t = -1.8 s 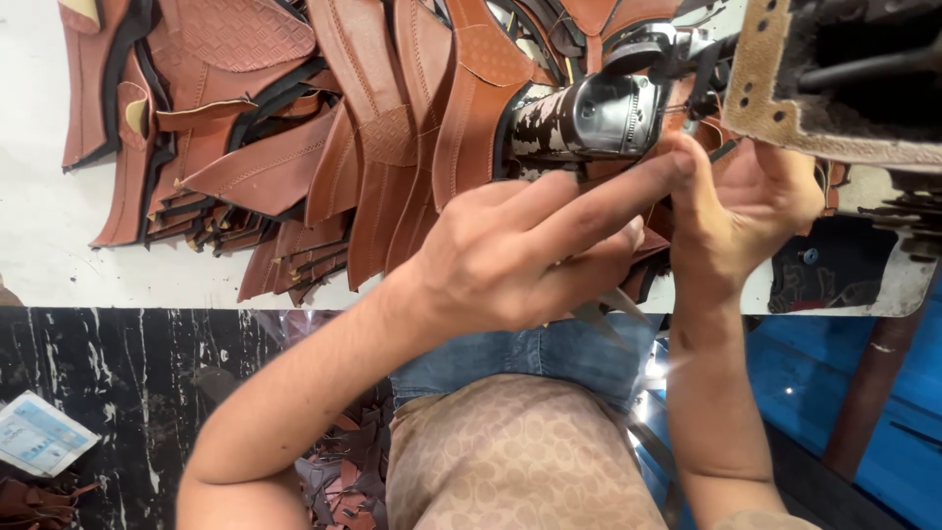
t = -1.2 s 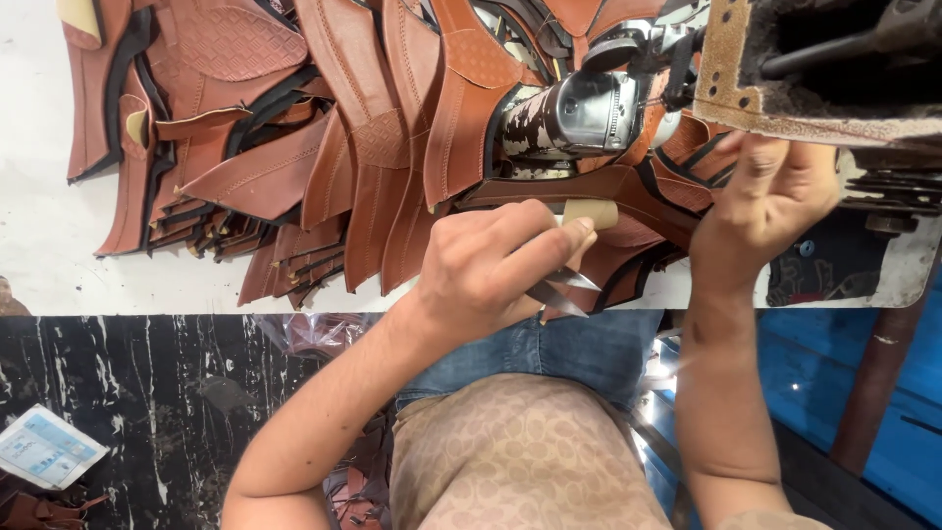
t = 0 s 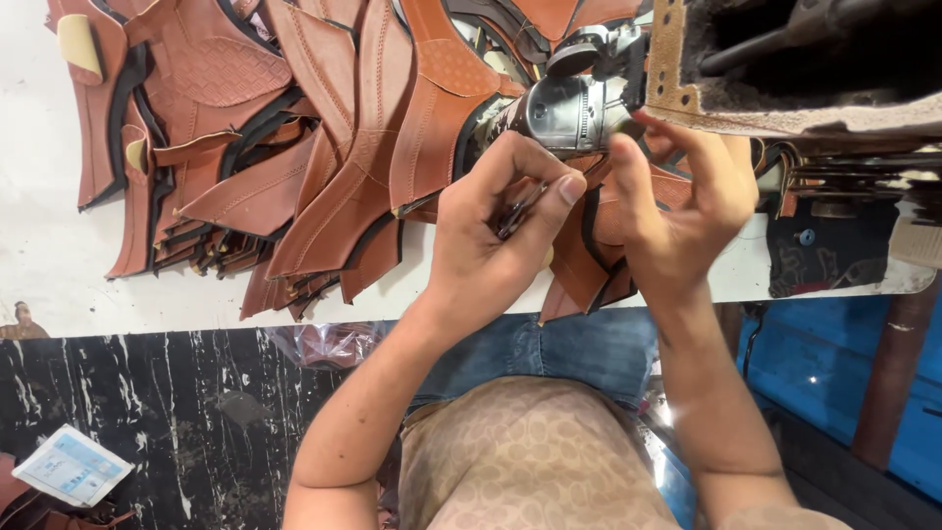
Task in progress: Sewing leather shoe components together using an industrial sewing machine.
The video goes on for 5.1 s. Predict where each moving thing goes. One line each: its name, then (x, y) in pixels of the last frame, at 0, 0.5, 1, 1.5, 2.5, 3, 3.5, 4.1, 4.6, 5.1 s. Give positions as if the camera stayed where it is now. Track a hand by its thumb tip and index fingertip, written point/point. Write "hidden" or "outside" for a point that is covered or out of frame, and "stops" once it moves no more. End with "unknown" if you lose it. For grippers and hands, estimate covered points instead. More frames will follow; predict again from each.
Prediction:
purple-handled thread snips: (514, 212) (507, 204) (501, 204) (505, 224) (586, 226) (631, 227) (580, 202) (590, 202) (599, 201) (603, 200)
left hand: (573, 186)/(557, 194) (570, 182)/(556, 190) (570, 180)/(557, 187) (586, 204)/(574, 208) (626, 234)/(609, 186) (648, 205)/(675, 155) (616, 160)/(632, 95) (622, 127)/(627, 97) (632, 130)/(631, 94) (628, 130)/(640, 92)
right hand: (617, 137)/(647, 125) (612, 145)/(636, 131) (611, 189)/(626, 160) (647, 193)/(653, 193) (649, 200)/(630, 190) (658, 193)/(653, 175) (651, 166)/(661, 136) (654, 174)/(657, 145) (639, 173)/(656, 148) (626, 154)/(626, 134)

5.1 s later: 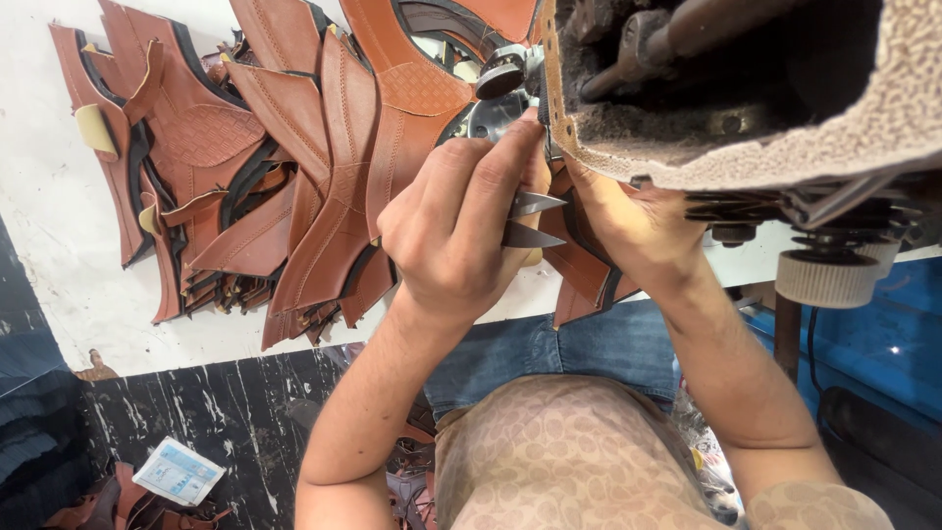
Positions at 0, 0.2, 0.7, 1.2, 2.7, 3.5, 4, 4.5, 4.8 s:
purple-handled thread snips: (520, 219) (515, 223) (513, 218) (514, 222) (458, 206) (481, 204) (413, 185) (538, 302) (371, 319)
left hand: (535, 143)/(523, 109) (538, 145)/(521, 111) (533, 141)/(518, 109) (537, 159)/(517, 107) (498, 161)/(478, 131) (542, 169)/(540, 162) (487, 158)/(487, 161) (566, 276)/(562, 276) (396, 287)/(416, 258)
right hand: (572, 153)/(567, 133) (576, 151)/(573, 133) (564, 149)/(558, 130) (556, 146)/(556, 119) (590, 145)/(577, 114) (576, 220)/(570, 209) (610, 177)/(618, 140) (588, 212)/(545, 195) (593, 216)/(552, 191)

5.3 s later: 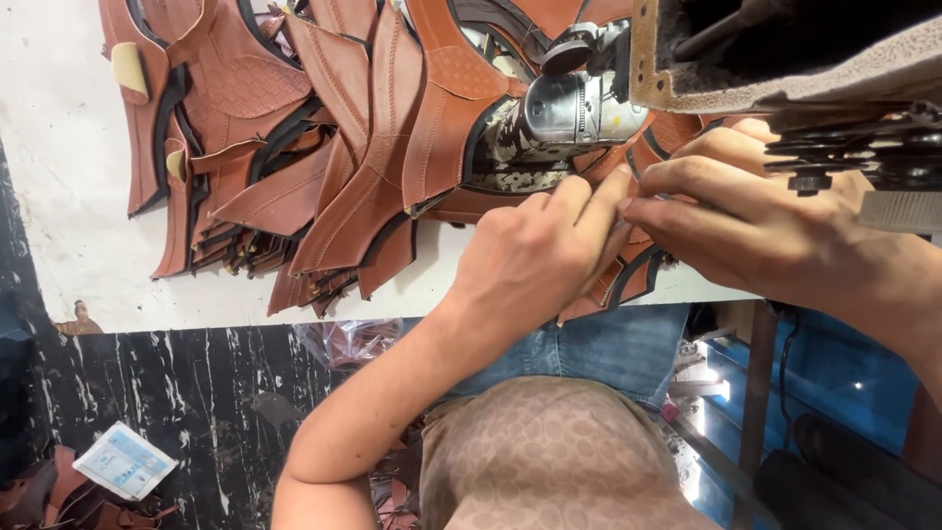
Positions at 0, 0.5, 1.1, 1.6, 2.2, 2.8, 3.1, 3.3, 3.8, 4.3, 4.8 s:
left hand: (611, 233)/(618, 158) (568, 165)/(572, 113) (557, 147)/(563, 115) (555, 147)/(562, 117) (556, 147)/(563, 117) (557, 148)/(564, 118) (556, 148)/(563, 117) (556, 147)/(563, 117) (555, 147)/(563, 116) (581, 144)/(567, 110) (581, 146)/(567, 112)
right hand: (660, 219)/(642, 191) (685, 141)/(655, 107) (631, 136)/(638, 111) (631, 129)/(650, 95) (635, 135)/(643, 100) (645, 134)/(657, 83) (630, 126)/(635, 95) (636, 121)/(640, 93) (631, 119)/(638, 89) (632, 122)/(636, 94) (637, 121)/(639, 85)

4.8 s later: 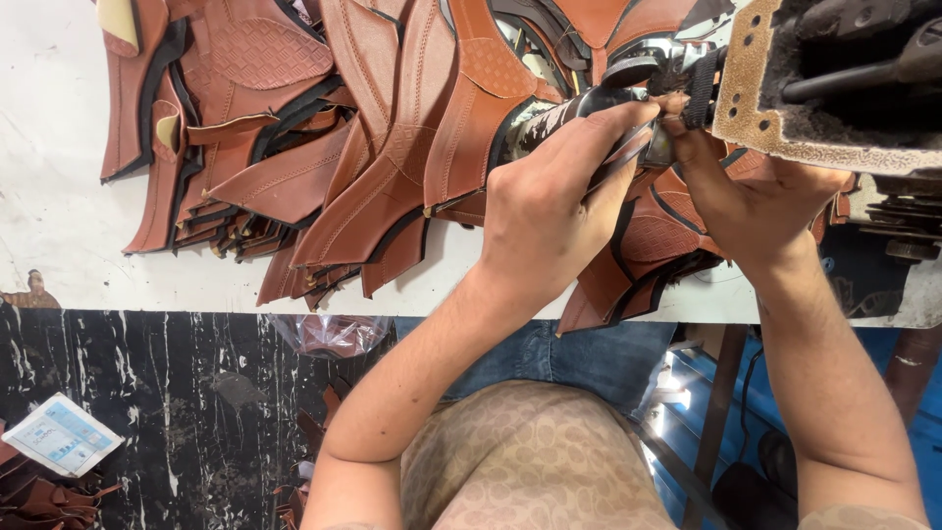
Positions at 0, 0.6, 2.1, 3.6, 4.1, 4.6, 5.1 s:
purple-handled thread snips: (618, 156) (612, 173) (577, 168) (600, 166) (574, 183) (548, 320) (655, 259)
left hand: (639, 148)/(636, 113) (648, 158)/(638, 126) (629, 141)/(624, 111) (630, 153)/(626, 115) (603, 170)/(609, 159) (544, 295)/(553, 283) (534, 187)/(586, 174)
right hand: (682, 132)/(695, 96) (677, 128)/(695, 104) (679, 135)/(700, 99) (695, 139)/(709, 97) (756, 175)/(751, 163) (628, 234)/(601, 210) (665, 285)/(645, 253)

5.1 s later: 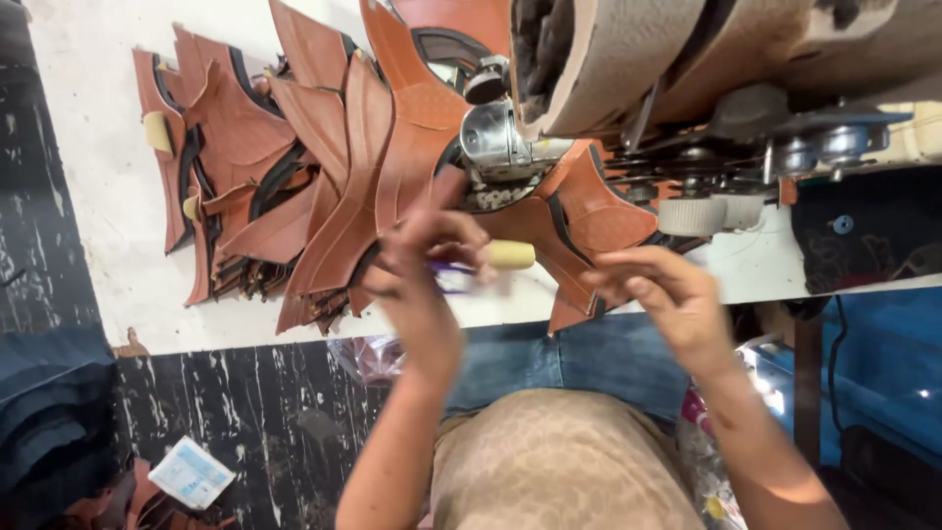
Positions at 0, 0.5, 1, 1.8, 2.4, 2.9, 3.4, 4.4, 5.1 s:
purple-handled thread snips: (453, 274) (807, 235) (868, 209) (814, 219) stops
brown leather shoe upper with cream tab: (586, 225) (586, 225) (586, 225) (560, 224) (501, 246) (490, 141) (483, 146) (476, 148) (475, 147)
left hand: (413, 235)/(483, 210) (448, 53)/(470, 28) (476, 139)/(479, 137) (519, 252)/(463, 212) (458, 253)/(460, 220) (466, 88)/(470, 49) (485, 96)/(493, 72) (483, 106)/(493, 76) (487, 104)/(494, 77)
right hand: (617, 286)/(596, 260) (802, 233)/(801, 231) (840, 221)/(871, 202) (574, 225)/(564, 219) (548, 181)/(525, 184) (633, 161)/(646, 138) (548, 195)/(536, 163) (537, 189)/(526, 166) (530, 187)/(527, 165)

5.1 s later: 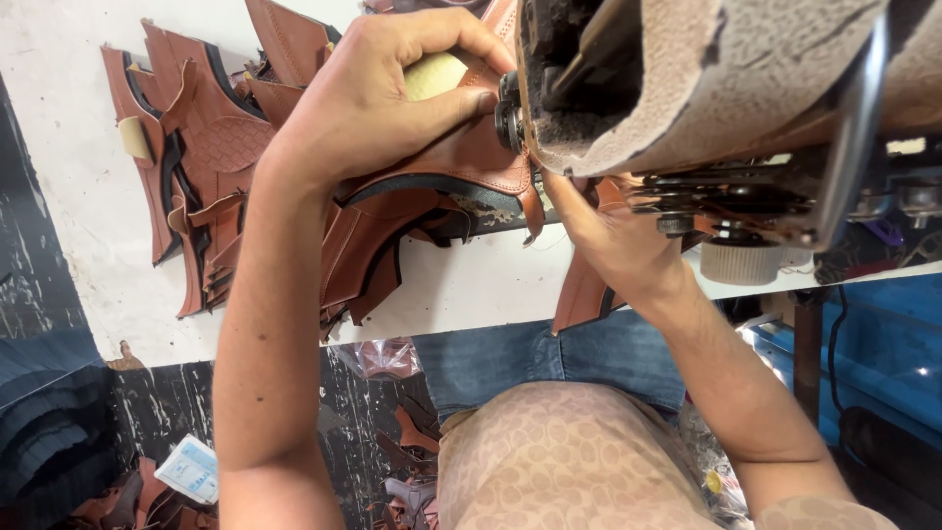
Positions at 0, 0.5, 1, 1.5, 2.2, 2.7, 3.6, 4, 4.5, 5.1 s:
brown leather shoe upper with cream tab: (478, 143) (476, 132) (478, 122) (473, 114) (463, 142) (479, 160) (462, 128) (468, 98) (466, 55) (454, 64)
brown leather shoe upper with black trim: (586, 258) (586, 258) (586, 258) (586, 258) (586, 258) (586, 258) (586, 258) (586, 258) (586, 258) (521, 287)
left hand: (490, 97)/(497, 65) (491, 96)/(493, 65) (488, 84)/(490, 49) (463, 82)/(469, 49) (462, 157)/(452, 141) (483, 198)/(471, 186) (528, 280)/(440, 229) (497, 265)/(437, 207) (469, 207)/(423, 135) (499, 269)/(461, 222)
right hand: (541, 184)/(538, 160) (545, 195)/(535, 179) (573, 182)/(575, 160) (565, 210)/(563, 190) (595, 197)/(595, 165) (551, 202)/(551, 169) (616, 206)/(551, 191) (590, 221)/(558, 175) (567, 222)/(595, 186) (567, 239)/(556, 221)

